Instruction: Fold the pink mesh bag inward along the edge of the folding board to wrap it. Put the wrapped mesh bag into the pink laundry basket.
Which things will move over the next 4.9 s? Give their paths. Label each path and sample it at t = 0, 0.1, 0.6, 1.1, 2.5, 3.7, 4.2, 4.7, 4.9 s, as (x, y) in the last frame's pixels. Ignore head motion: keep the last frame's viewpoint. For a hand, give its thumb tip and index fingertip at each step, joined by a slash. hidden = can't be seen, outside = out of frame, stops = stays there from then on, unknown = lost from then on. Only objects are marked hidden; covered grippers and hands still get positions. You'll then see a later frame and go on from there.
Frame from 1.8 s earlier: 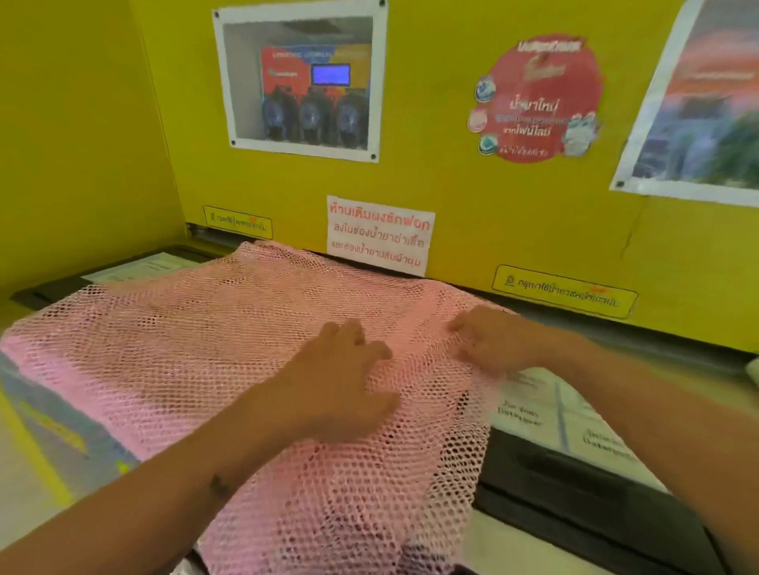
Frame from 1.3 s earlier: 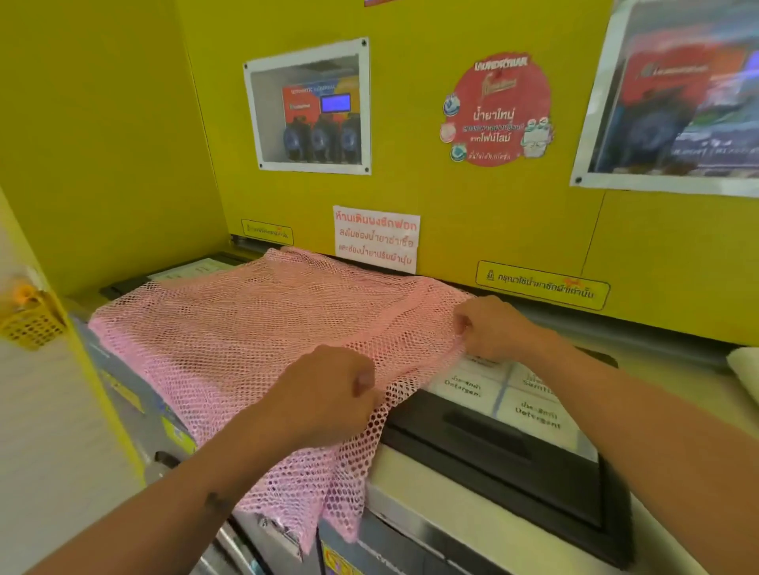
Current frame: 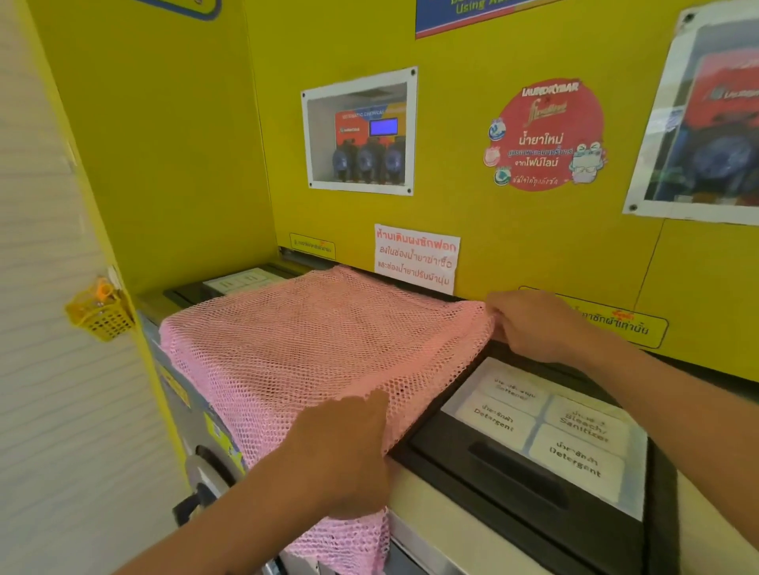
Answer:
pink mesh bag: (314, 350) (309, 354) (282, 329) (250, 301) (459, 310) stops
white mesh bag with shirt print: hidden hidden hidden hidden outside outside outside (658, 564) (651, 566)
left hand: (385, 452)/(387, 413) (368, 457)/(372, 436) (191, 299)/(198, 308) (175, 265)/(193, 255) (473, 248)/(489, 252) outside (610, 379)/(617, 302) (681, 408)/(660, 360) (636, 447)/(610, 380)
right hand: (497, 323)/(495, 325) (488, 316)/(479, 315) (396, 255)/(393, 241) (335, 236)/(335, 231) (634, 301)/(606, 285) outside outside (754, 507)/(694, 447) (744, 502)/(726, 433)

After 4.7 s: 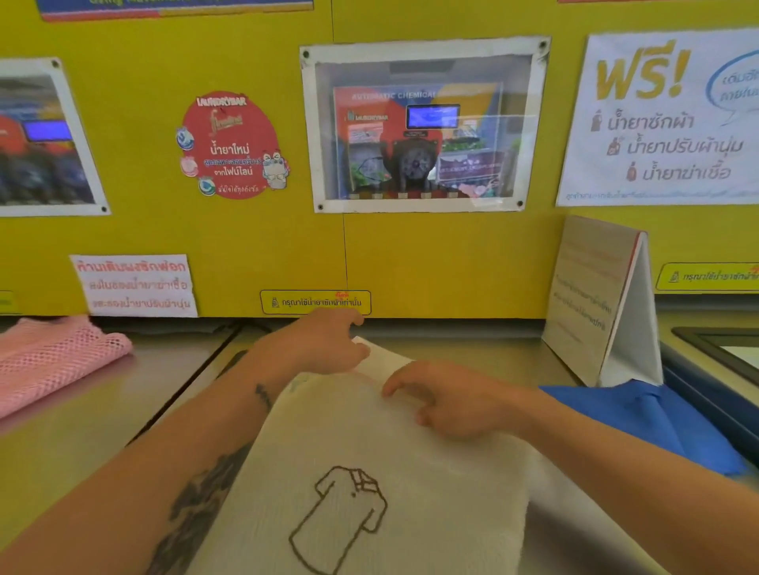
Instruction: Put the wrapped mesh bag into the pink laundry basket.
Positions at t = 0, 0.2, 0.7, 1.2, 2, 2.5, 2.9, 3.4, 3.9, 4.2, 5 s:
pink mesh bag: (50, 358) (50, 358) (50, 358) (50, 358) (50, 358) (50, 358) outside outside outside outside outside
white mesh bag with shirt print: (368, 486) (368, 489) (238, 480) outside outside outside outside outside outside outside (113, 368)
left hand: (370, 358)/(360, 324) (352, 401)/(336, 353) (210, 359)/(220, 309) outside outside outside outside outside outside outside outside
right hand: (417, 408)/(385, 382) (411, 408)/(402, 363) (292, 371)/(267, 333) outside outside outside outside outside outside (43, 510)/(18, 531) (39, 354)/(41, 343)

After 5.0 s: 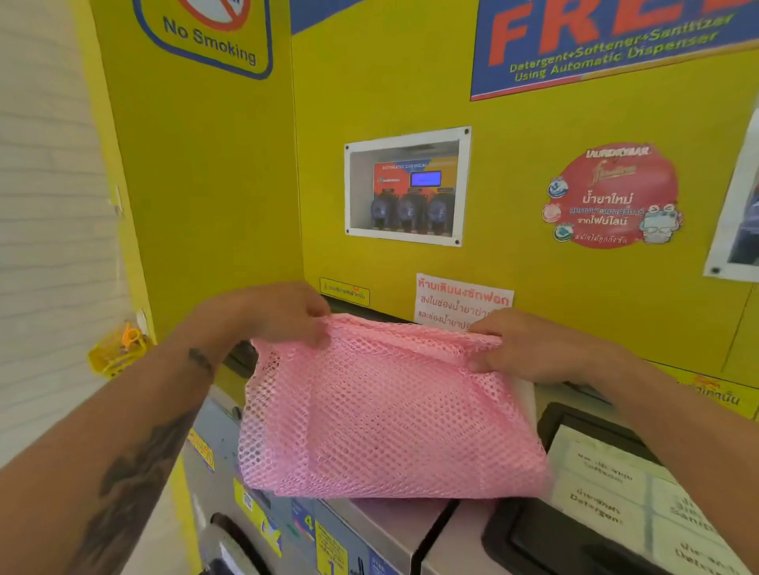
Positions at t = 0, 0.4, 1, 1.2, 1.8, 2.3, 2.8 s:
pink mesh bag: (391, 415) (398, 382) (388, 413) (383, 417) (351, 467) outside outside
white mesh bag with shirt print: (523, 397) (498, 421) (469, 449) (464, 449) (409, 500) outside outside
left hand: (328, 338)/(323, 339) (348, 314)/(361, 291) (342, 354)/(355, 343) (330, 354)/(322, 339) (310, 432)/(280, 397) (160, 534)/(147, 475) outside
right hand: (456, 361)/(448, 350) (449, 335)/(443, 313) (422, 373)/(435, 369) (406, 362)/(416, 342) (369, 426)/(380, 376) (237, 521)/(231, 436) outside

